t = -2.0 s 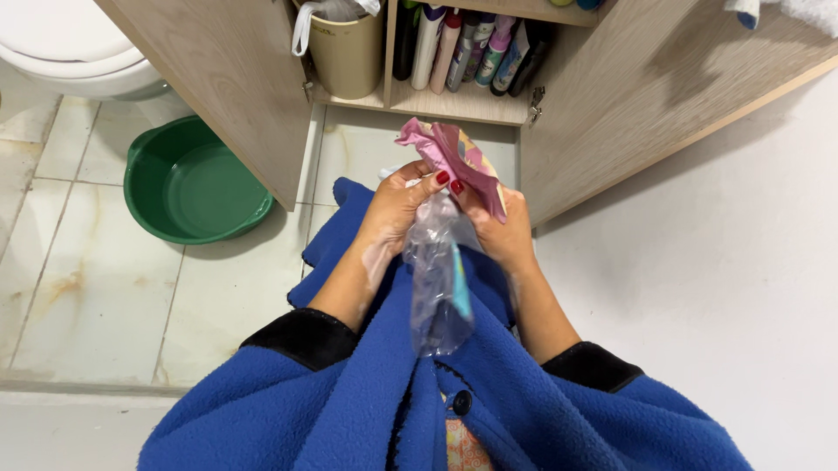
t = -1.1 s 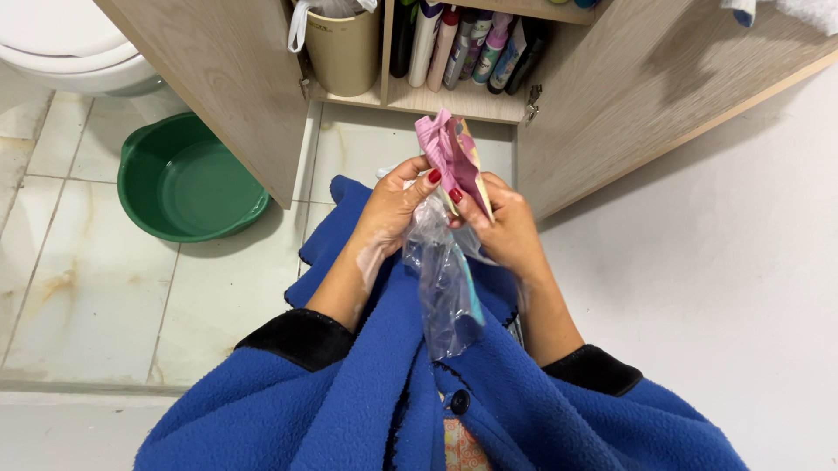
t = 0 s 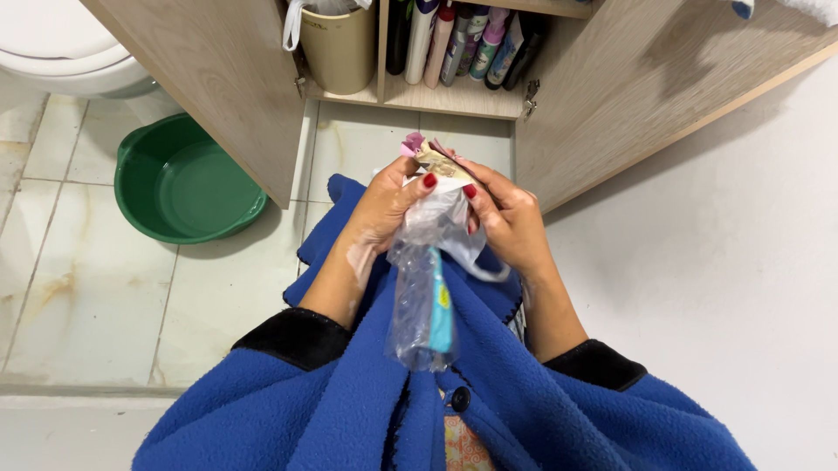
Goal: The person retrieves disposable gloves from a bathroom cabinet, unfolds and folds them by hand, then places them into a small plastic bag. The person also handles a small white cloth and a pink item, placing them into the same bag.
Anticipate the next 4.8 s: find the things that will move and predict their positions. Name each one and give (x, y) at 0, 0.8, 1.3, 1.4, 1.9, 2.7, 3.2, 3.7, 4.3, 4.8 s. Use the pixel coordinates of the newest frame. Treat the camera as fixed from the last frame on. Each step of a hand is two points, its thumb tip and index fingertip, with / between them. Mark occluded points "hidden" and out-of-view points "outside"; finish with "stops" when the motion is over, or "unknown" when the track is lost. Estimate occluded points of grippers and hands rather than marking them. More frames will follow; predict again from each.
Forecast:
pink and yellow packet: (440, 162) (462, 179) (467, 190) (466, 191) (460, 167) (544, 183) (560, 171) (495, 176) (476, 185) (454, 205)
clear plastic bag with blue label: (423, 301) (447, 260) (447, 274) (448, 274) (451, 271) (449, 196) (448, 188) (453, 193) (464, 186) (454, 191)
white plastic bag: (446, 220) (437, 205) (446, 210) (446, 210) (440, 212) (414, 181) (422, 177) (422, 176) (419, 184) (416, 158)
left hand: (429, 174)/(442, 160) (435, 181)/(447, 151) (446, 207)/(454, 193) (446, 206)/(455, 190) (443, 192)/(455, 178) (376, 159)/(383, 155) (371, 156)/(379, 153) (381, 161)/(389, 158) (389, 161)/(403, 159) (403, 162)/(423, 139)
right hand: (464, 191)/(457, 163) (477, 179)/(465, 163) (482, 175)/(474, 179) (480, 170)/(476, 165) (457, 186)/(462, 144) (543, 194)/(582, 168) (560, 177)/(596, 159) (501, 174)/(525, 161) (497, 189)/(491, 168) (480, 192)/(472, 183)

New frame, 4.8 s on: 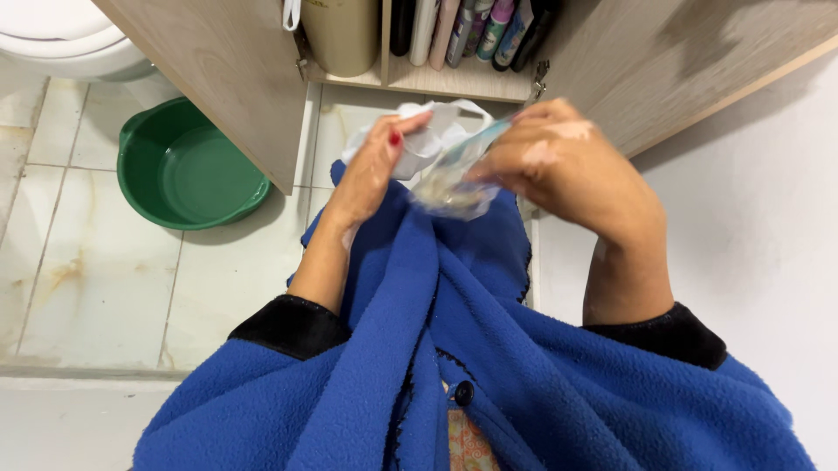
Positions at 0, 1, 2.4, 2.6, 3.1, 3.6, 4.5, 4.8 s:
pink and yellow packet: (461, 187) (456, 210) (525, 144) (534, 134) (512, 167) (480, 167) (408, 160) (395, 158)
clear plastic bag with blue label: (461, 173) (450, 151) (463, 201) (460, 203) (462, 202) (462, 217) (423, 144) (409, 141)
white plastic bag: (422, 139) (460, 141) stops
left hand: (408, 143)/(429, 118) (440, 171)/(443, 165) (439, 209)/(427, 206) (433, 213)/(415, 210) (433, 212)/(428, 199) (451, 217)/(449, 194) (413, 151)/(421, 143) (389, 151)/(398, 138)
right hand: (489, 173)/(480, 163) (474, 173)/(475, 152) (537, 157)/(534, 128) (547, 147)/(542, 118) (545, 163)/(524, 145) (502, 174)/(482, 150) (476, 202)/(482, 165) (492, 183)/(492, 173)

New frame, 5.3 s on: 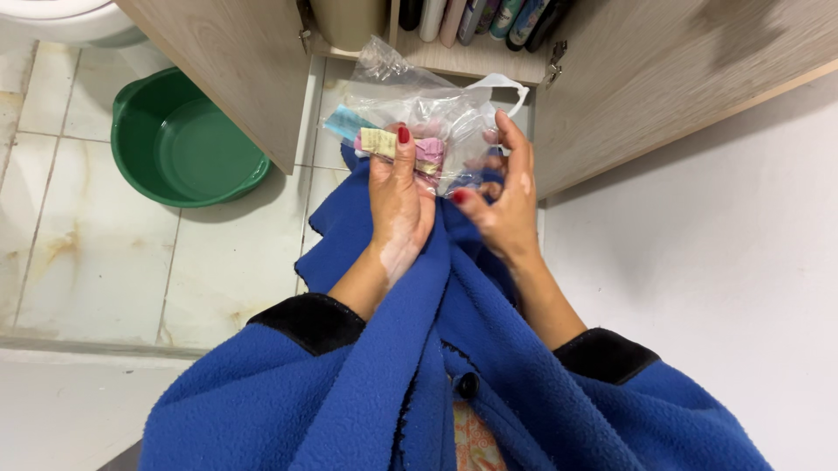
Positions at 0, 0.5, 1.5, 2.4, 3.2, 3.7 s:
pink and yellow packet: (399, 148) (427, 149) (470, 152) (464, 153) (464, 138) (475, 152)
clear plastic bag with blue label: (412, 120) (435, 125) (475, 155) (467, 151) (472, 142) (472, 154)
left hand: (403, 136)/(406, 121) (419, 135)/(429, 125) (427, 144)/(435, 142) (437, 138)/(443, 123) (450, 137)/(453, 127) (464, 147)/(465, 137)
right hand: (457, 185)/(501, 122) (472, 167)/(483, 138) (491, 197)/(504, 158) (485, 182)/(490, 148) (525, 150)/(514, 134) (527, 145)/(515, 128)

